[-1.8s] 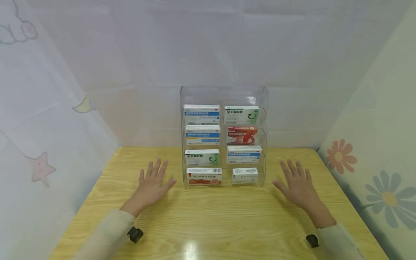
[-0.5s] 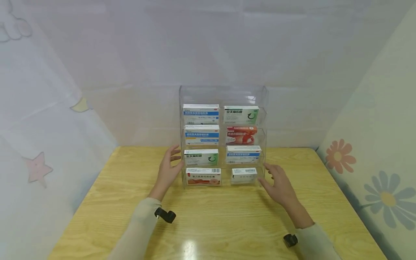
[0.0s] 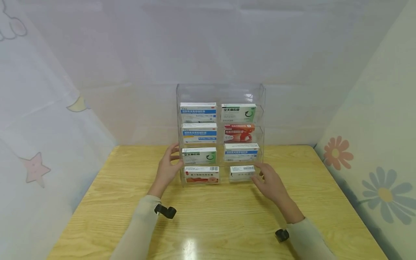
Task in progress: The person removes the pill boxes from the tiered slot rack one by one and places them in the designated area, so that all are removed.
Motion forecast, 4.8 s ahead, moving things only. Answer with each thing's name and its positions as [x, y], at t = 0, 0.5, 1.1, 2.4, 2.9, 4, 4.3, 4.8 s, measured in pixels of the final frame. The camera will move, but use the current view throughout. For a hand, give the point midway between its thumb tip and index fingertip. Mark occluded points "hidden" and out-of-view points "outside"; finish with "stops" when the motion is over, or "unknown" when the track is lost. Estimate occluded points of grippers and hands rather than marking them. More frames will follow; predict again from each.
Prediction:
small white pill box: [242, 173] [243, 174] [242, 173] [256, 173] [266, 180] [281, 185] stops
right hand: [247, 171] [244, 170] [245, 169] [260, 167] [270, 173] [284, 177] [282, 174] [282, 172]

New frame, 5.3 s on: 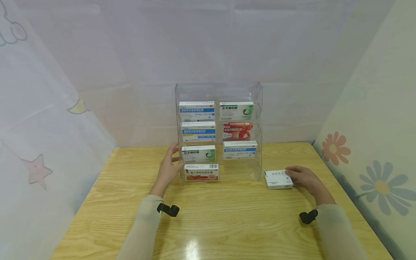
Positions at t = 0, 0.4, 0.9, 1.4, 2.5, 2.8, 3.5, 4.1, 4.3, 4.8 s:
red and white pill box: [202, 173] [202, 173] [202, 173] [202, 173] [202, 173] [202, 173] [202, 173] [202, 173] [203, 172] [208, 167]
right hand: [280, 170] [283, 170] [270, 167] [241, 169] [217, 166] [214, 166] [210, 166] [209, 168] [210, 167] [217, 162]

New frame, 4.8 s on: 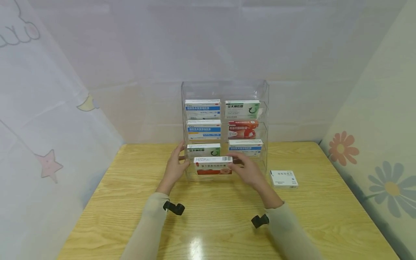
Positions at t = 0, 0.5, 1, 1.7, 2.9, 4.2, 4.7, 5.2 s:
red and white pill box: [213, 165] [222, 168] [237, 172] [258, 179] [290, 196] stops
right hand: [222, 160] [232, 163] [247, 167] [268, 173] [298, 186] [299, 187] [290, 175] [275, 160]

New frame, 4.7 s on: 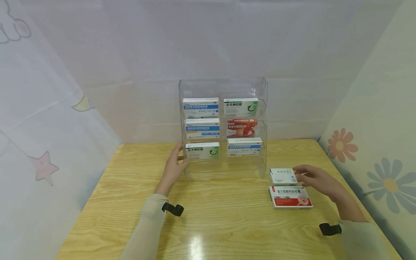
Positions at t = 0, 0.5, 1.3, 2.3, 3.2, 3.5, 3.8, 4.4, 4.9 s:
blue and white pill box: [244, 147] [244, 147] [244, 147] [245, 148] [244, 144] [245, 143] [246, 147] [249, 165] [250, 176]
right hand: [290, 173] [275, 159] [261, 142] [250, 142] [249, 140] [250, 138] [252, 139] [257, 159] [257, 167]

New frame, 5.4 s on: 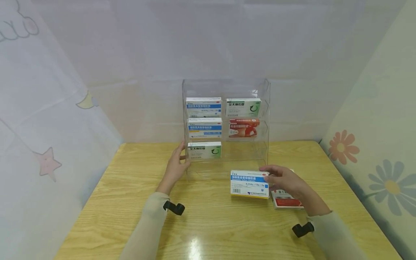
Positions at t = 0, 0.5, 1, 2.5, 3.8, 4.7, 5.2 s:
blue and white pill box: [250, 184] [251, 187] [249, 191] stops
right hand: [256, 174] [256, 176] [254, 178] [252, 168] [223, 148] [215, 144] [213, 146]

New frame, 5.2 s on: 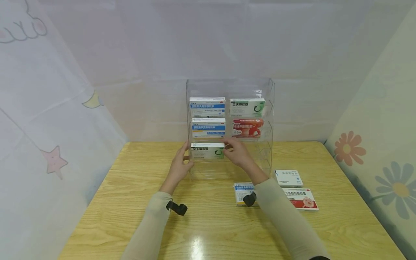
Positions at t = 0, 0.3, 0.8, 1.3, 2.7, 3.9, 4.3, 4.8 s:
green and white pill box: [208, 151] [208, 151] [213, 141] [215, 149] [219, 182] [211, 192] stops
right hand: [216, 146] [215, 146] [222, 138] [224, 144] [227, 172] [218, 182] [224, 179] [236, 167]

